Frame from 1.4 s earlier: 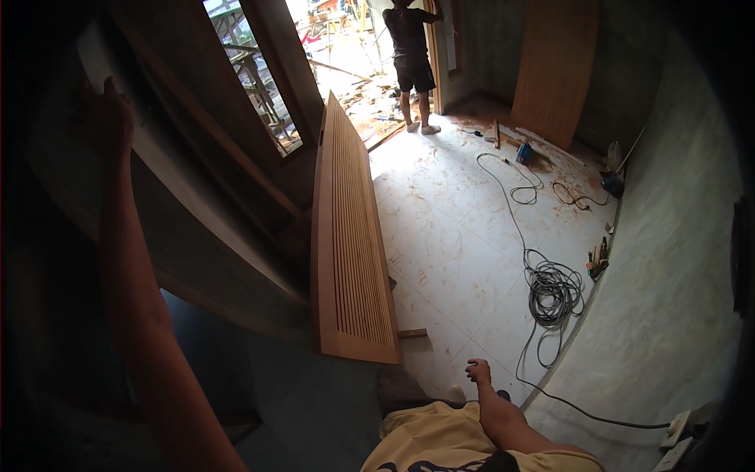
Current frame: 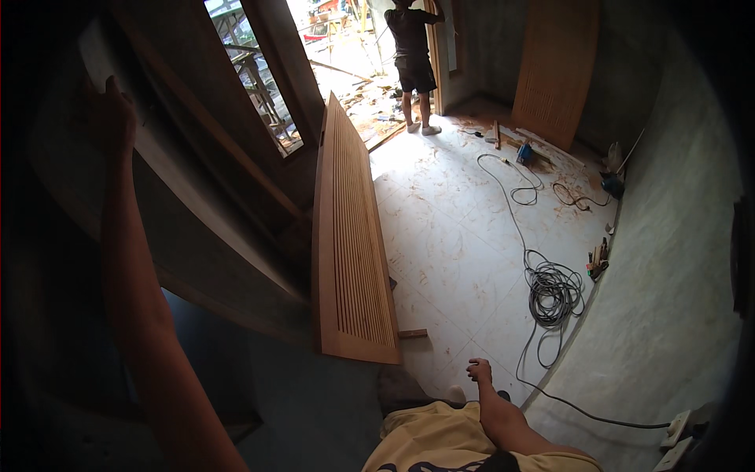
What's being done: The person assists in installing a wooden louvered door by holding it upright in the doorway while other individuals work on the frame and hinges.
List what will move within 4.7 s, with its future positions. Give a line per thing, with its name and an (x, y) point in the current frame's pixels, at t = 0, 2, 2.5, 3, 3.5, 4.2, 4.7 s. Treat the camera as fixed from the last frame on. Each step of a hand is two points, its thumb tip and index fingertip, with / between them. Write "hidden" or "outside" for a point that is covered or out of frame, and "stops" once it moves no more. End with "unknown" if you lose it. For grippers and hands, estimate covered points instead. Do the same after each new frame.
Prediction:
right hand: (467, 370)/(469, 362) (490, 402)/(493, 398) (496, 397)/(498, 392) (499, 368)/(503, 361) (486, 350)/(487, 343) (488, 349)/(491, 342) (493, 365)/(496, 357)

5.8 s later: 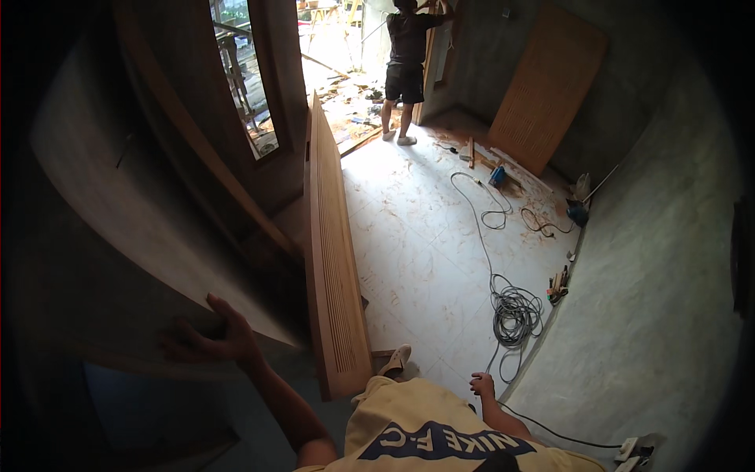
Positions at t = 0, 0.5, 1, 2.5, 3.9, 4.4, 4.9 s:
wooden louvered door: (333, 243) (333, 243) (330, 243) (332, 259) (334, 245) stops
left hand: (206, 296)/(175, 319) (214, 297)/(180, 319) (324, 354)/(285, 359) (329, 354)/(303, 348) stops

